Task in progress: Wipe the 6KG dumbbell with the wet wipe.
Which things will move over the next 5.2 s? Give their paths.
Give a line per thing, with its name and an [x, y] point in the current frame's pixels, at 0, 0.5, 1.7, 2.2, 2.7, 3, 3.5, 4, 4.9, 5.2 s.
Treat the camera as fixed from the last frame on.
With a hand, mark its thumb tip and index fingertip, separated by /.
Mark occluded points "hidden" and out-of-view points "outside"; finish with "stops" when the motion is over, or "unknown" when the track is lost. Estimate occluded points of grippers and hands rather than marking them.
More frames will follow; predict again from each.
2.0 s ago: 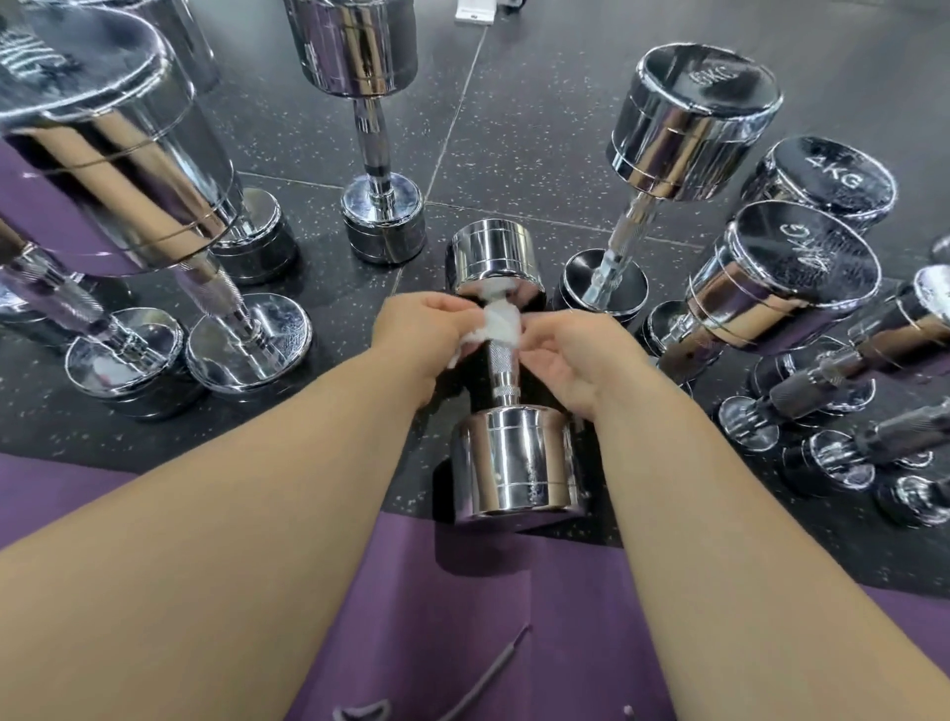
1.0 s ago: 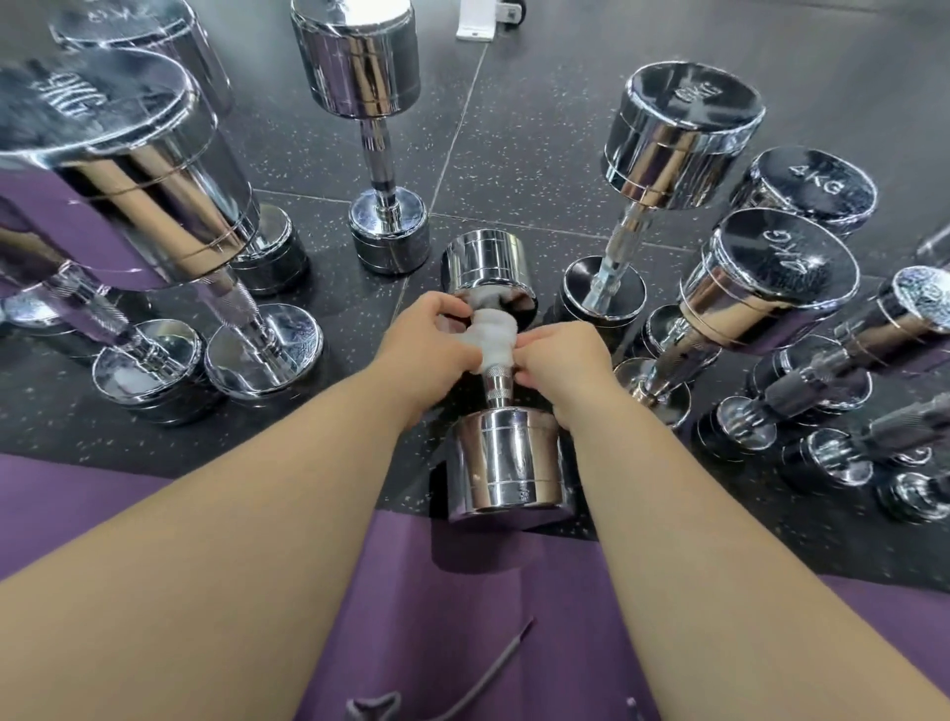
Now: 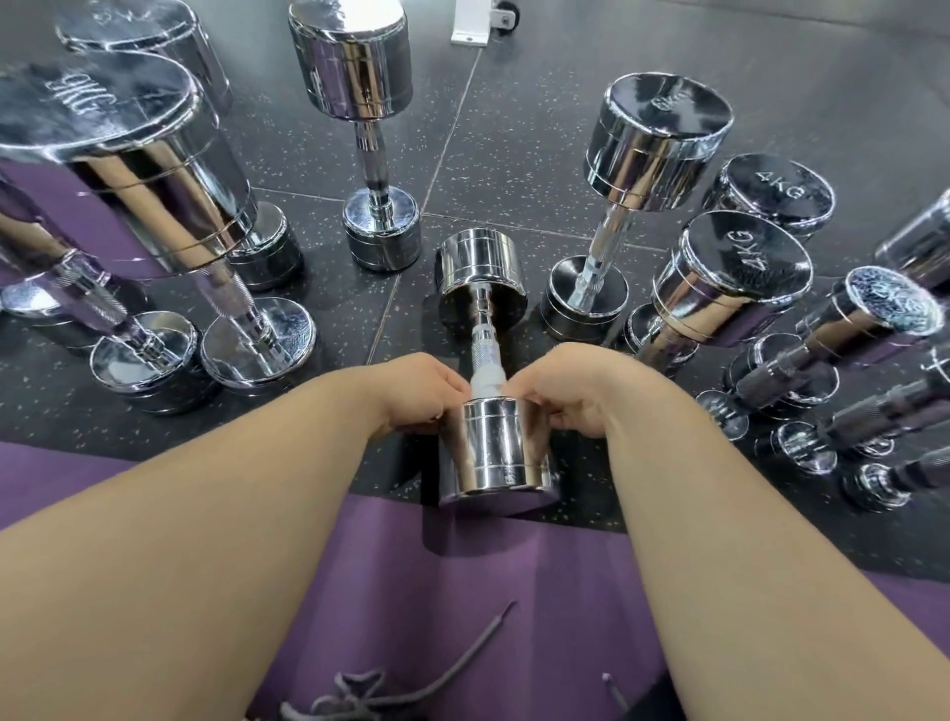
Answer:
chrome dumbbell: [487, 361] [486, 363] [496, 363] [499, 360] [489, 371] [497, 365] [510, 346] [512, 293] [505, 332] [489, 348]
white wet wipe: [488, 381] [486, 380] [502, 382] [501, 379] [472, 382] [495, 383] [504, 343] [449, 173] [582, 167] [510, 169]
left hand: [458, 425]/[469, 428] [454, 430]/[469, 421] [460, 416]/[471, 420] [463, 454]/[479, 429] [429, 455]/[458, 431] [499, 523]/[479, 425] [527, 484]/[484, 395] [537, 223]/[528, 246] [519, 204]/[604, 154] [458, 220]/[435, 96]
right hand: [507, 404]/[512, 409] [518, 407]/[507, 417] [535, 396]/[518, 397] [545, 439]/[537, 451] [568, 443]/[528, 403] [498, 529]/[525, 416] [521, 502]/[523, 391] [541, 196]/[524, 288] [626, 109]/[571, 149] [532, 181]/[533, 250]

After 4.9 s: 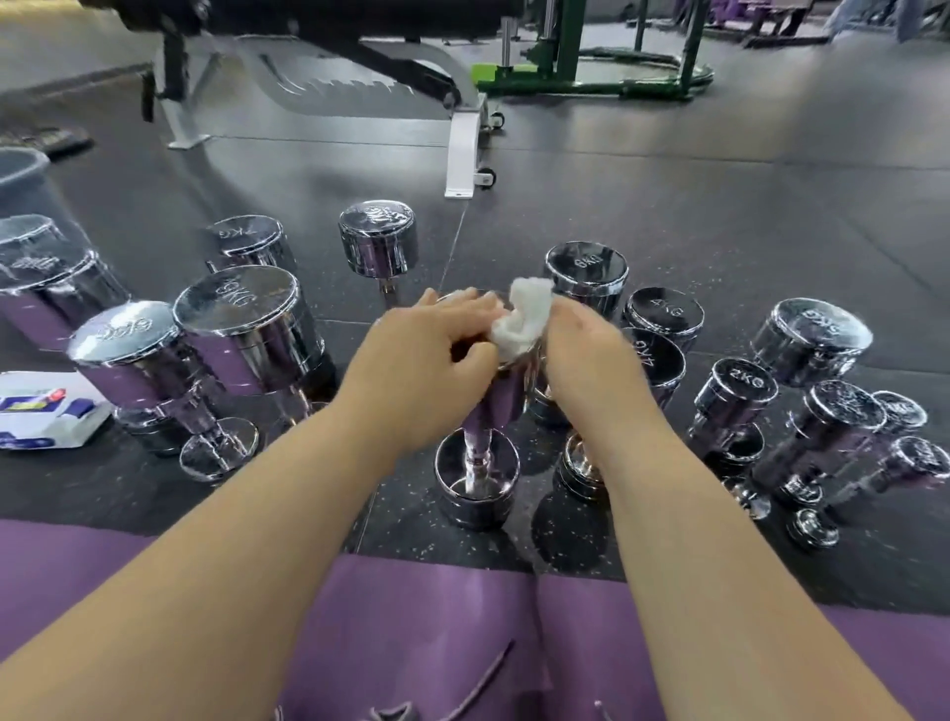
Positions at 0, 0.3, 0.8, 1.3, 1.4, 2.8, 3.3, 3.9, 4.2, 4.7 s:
white wet wipe: [521, 317] [475, 328] [489, 314] [447, 353] [481, 326] [480, 313] [550, 318] [555, 328] [555, 343] hidden
left hand: [482, 344]/[529, 312] [448, 358]/[434, 298] [491, 422]/[458, 332] [489, 421]/[459, 336] [487, 420]/[454, 334] [475, 419]/[472, 322] [419, 357]/[468, 351] [434, 325]/[471, 316] [423, 324]/[455, 317] [429, 318]/[458, 337]
right hand: [538, 290]/[515, 305] [489, 331]/[491, 370] [510, 296]/[487, 307] [477, 354]/[431, 321] [509, 333]/[482, 310] [507, 320]/[485, 336] [546, 348]/[542, 395] [544, 349]/[522, 324] [545, 354]/[514, 332] [514, 273]/[485, 326]

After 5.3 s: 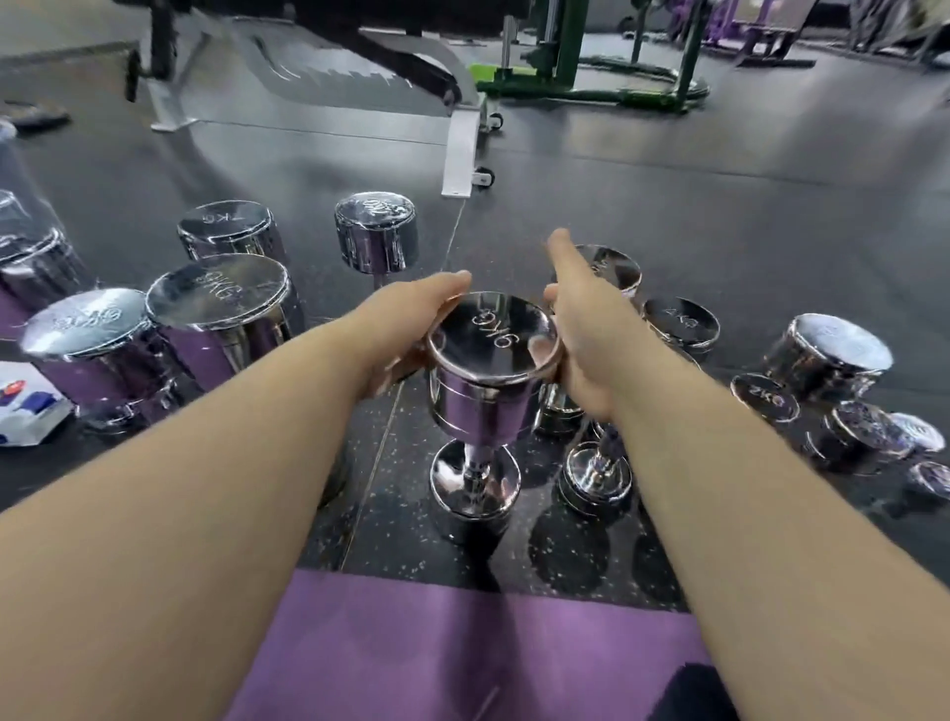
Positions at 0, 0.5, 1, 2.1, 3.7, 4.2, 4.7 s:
chrome dumbbell: [484, 413] [485, 417] [484, 426] [499, 390] [496, 442] [493, 425] [480, 413]
white wet wipe: hidden hidden [422, 332] [440, 337] [555, 389] [530, 428] [501, 444]
left hand: [474, 285]/[478, 321] [454, 326]/[481, 339] [430, 323]/[464, 342] [434, 348]/[418, 322] [426, 409]/[444, 379] [455, 336]/[443, 364] [421, 367]/[437, 373]
right hand: [548, 230]/[520, 283] [545, 323]/[524, 354] [538, 317]/[502, 329] [530, 317]/[496, 341] [552, 386]/[567, 383] [529, 435]/[530, 417] [505, 462]/[514, 430]

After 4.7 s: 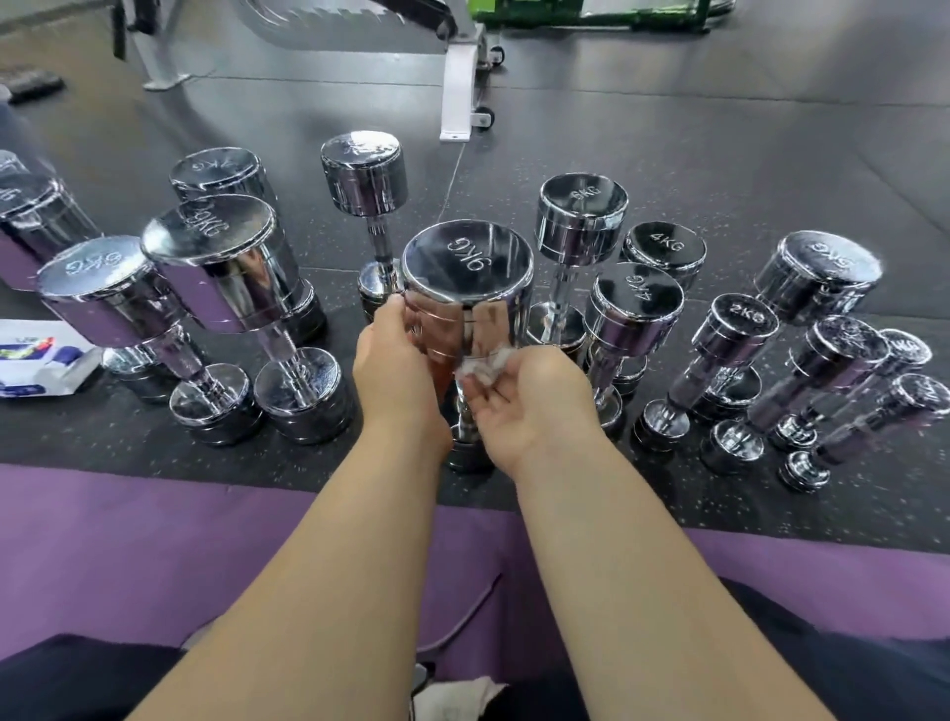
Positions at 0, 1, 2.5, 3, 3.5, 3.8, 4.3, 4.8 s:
white wet wipe: [484, 366] [471, 362] [528, 348] [525, 349] [521, 349] [497, 347] [455, 343] [414, 340]
left hand: [405, 296]/[422, 302] [432, 331]/[488, 351] [430, 314]/[479, 358] [427, 329]/[439, 333] [391, 305]/[443, 318] [419, 293]/[474, 323] [429, 299]/[449, 320] [402, 330]/[419, 332]
right hand: [489, 383]/[494, 351] [495, 381]/[494, 357] [546, 331]/[490, 345] [495, 323]/[471, 312] [564, 284]/[485, 310] [552, 251]/[442, 301] [570, 277]/[477, 311] [554, 301]/[504, 319]

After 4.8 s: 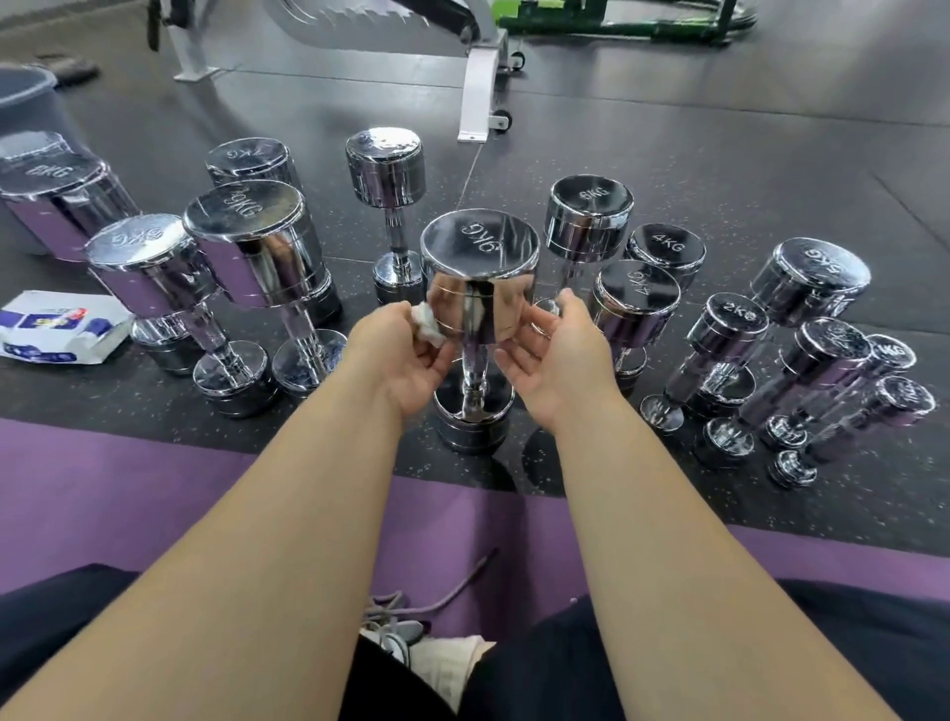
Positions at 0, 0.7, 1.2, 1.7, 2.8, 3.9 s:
chrome dumbbell: [477, 334] [475, 338] [465, 306] [469, 291] [466, 380] [481, 383]
white wet wipe: [426, 323] [430, 337] [451, 319] [460, 312] [450, 368] [473, 381]
left hand: [416, 314]/[431, 315] [434, 338]/[441, 318] [457, 320]/[474, 310] [452, 313]/[473, 315] [439, 384]/[444, 371] [470, 361]/[464, 356]
right hand: [559, 293]/[511, 308] [515, 314]/[499, 300] [486, 260]/[438, 311] [478, 311]/[467, 329] [472, 366]/[465, 380] [484, 366]/[474, 366]

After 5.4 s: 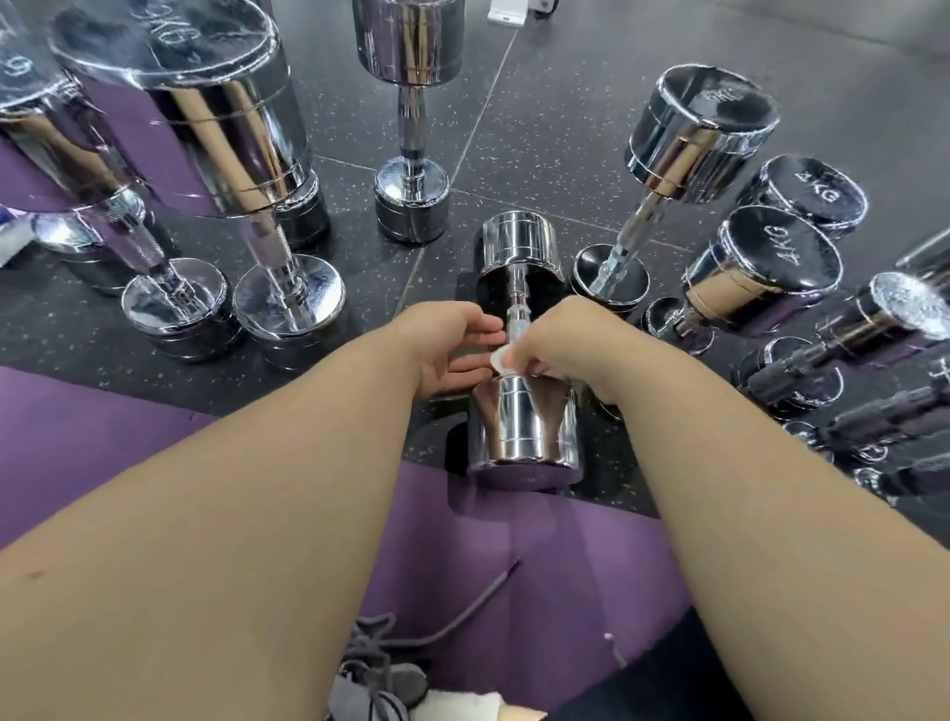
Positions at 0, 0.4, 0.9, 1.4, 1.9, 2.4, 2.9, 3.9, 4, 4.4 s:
chrome dumbbell: [518, 345] [534, 347] [520, 344] [512, 348] [532, 351] [546, 334] [581, 287] [539, 331] [546, 329] [562, 325]
white wet wipe: [503, 361] [524, 369] [535, 363] [547, 357] [560, 471] [593, 413] [690, 296] [661, 180] [657, 165] [669, 333]
left hand: [483, 325]/[503, 329] [512, 363]/[520, 365] [493, 377]/[502, 400] [498, 371]/[501, 386] [532, 497]/[500, 411] [542, 461]/[509, 367] [588, 151]/[621, 223] [423, 115]/[557, 171] [445, 147]/[562, 222] [564, 135]/[577, 228]
right hand: [511, 358]/[522, 354] [538, 364]/[546, 379] [539, 385]/[543, 398] [535, 352]/[536, 362] [546, 510]/[544, 423] [531, 491]/[537, 385] [660, 173]/[589, 241] [530, 226]/[498, 116] [665, 181]/[635, 108] [658, 175]/[598, 233]

